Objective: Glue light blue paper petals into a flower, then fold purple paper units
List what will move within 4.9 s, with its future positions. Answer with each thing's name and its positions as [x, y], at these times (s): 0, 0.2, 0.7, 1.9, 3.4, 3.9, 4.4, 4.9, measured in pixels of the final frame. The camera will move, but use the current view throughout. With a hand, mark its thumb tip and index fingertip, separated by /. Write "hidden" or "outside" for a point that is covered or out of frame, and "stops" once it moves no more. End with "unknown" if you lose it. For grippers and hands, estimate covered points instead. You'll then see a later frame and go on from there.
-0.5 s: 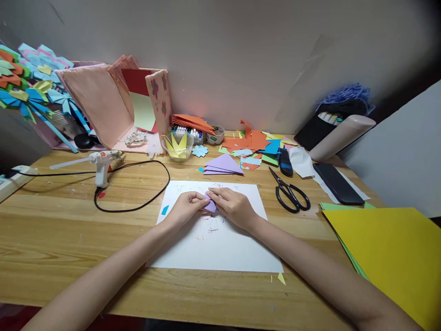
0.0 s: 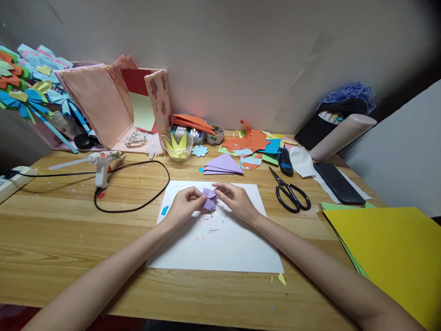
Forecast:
small folded purple paper unit: [209, 200] [210, 201] [211, 206] [215, 211] [212, 207] [206, 195] [209, 203] [211, 195]
left hand: [211, 196]/[203, 201] [211, 198]/[205, 202] [213, 203]/[206, 205] [217, 207]/[209, 210] [213, 205]/[205, 208] [205, 193]/[201, 197] [207, 196]/[204, 202] [209, 201]/[209, 182]
right hand: [216, 194]/[211, 188] [215, 196]/[213, 196] [215, 197]/[215, 199] [214, 201]/[215, 202] unknown

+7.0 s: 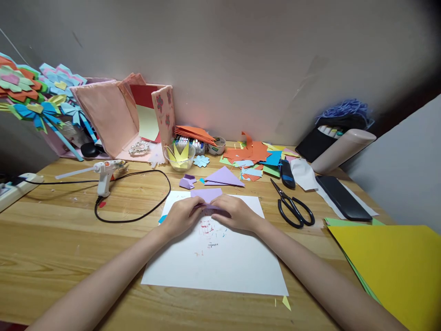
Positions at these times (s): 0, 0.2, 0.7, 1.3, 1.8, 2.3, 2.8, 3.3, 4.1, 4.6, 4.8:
purple paper sheet: [207, 198] [211, 201] [212, 206] [212, 198] [211, 206] [211, 208] [212, 209] [213, 210] [214, 211] [213, 207] [213, 206]
left hand: [203, 208]/[206, 208] [204, 207]/[207, 205] [210, 214]/[206, 194] [203, 199]/[200, 192] [206, 202]/[200, 209] [205, 202]/[201, 213] [206, 203]/[202, 214] [206, 204]/[204, 213] [206, 204]/[200, 216] [203, 201]/[197, 214] [202, 200]/[197, 213]
right hand: [214, 217]/[208, 209] [217, 210]/[214, 210] [216, 210]/[216, 209] [220, 201]/[220, 201] [217, 205]/[220, 207] [218, 203]/[217, 205] [217, 204]/[218, 205] [217, 205]/[218, 206] [218, 203]/[220, 204] [221, 198]/[222, 191] [221, 197]/[222, 191]

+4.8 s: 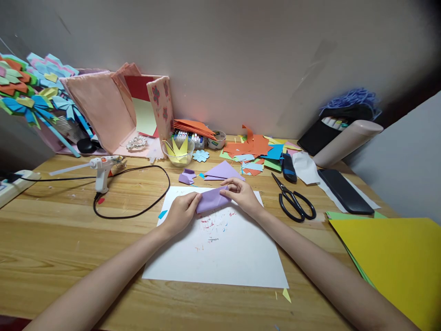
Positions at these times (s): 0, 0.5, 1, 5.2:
left hand: [201, 196]/[197, 208] [201, 195]/[196, 208] [210, 207]/[201, 214] unknown
right hand: [221, 192]/[222, 186] [221, 192]/[223, 187] [217, 201]/[218, 195] [214, 199]/[217, 196]

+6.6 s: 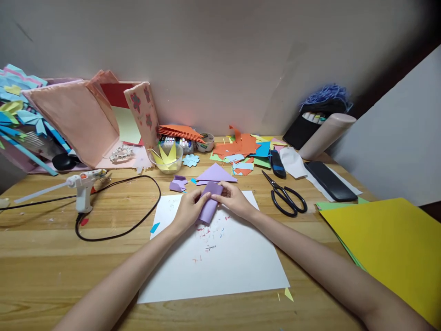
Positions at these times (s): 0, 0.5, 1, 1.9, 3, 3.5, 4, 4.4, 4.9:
purple paper sheet: [209, 202] [211, 206] [209, 212] [209, 213] [209, 213] [209, 210] [212, 213] [206, 214] [202, 217]
right hand: [212, 196]/[214, 193] [214, 192]/[216, 189] [213, 197]/[211, 189] [215, 194]/[218, 192] [215, 194]/[217, 195] [216, 192]/[216, 193] [216, 192]/[216, 194] [214, 195]/[215, 197] [212, 211]/[214, 211]

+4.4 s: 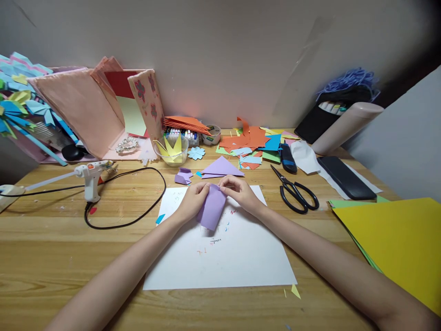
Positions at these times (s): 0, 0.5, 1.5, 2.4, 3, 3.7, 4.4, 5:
purple paper sheet: [212, 207] [207, 209] [210, 206] [217, 205] [216, 201] stops
left hand: [212, 184]/[213, 194] [212, 183]/[207, 196] [217, 187]/[219, 195] [218, 192]/[221, 195] [213, 188]/[214, 195] stops
right hand: [220, 188]/[220, 190] [218, 204]/[219, 204] [217, 189]/[218, 199] [220, 186]/[222, 198] [220, 184]/[223, 184] [217, 191]/[218, 193] [224, 181]/[227, 202] [217, 191]/[224, 204]

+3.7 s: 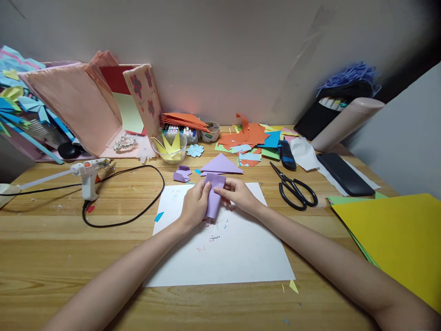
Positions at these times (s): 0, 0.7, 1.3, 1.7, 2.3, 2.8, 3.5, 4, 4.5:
purple paper sheet: [214, 196] [215, 197] [215, 196] [218, 190] [217, 188] [218, 185] stops
right hand: [216, 189]/[217, 191] [223, 178]/[226, 199] [216, 188]/[222, 201] [219, 182]/[224, 196] [214, 190]/[219, 204] [216, 187]/[223, 203] [212, 193]/[218, 206] [213, 196]/[222, 206] [213, 200]/[220, 208]

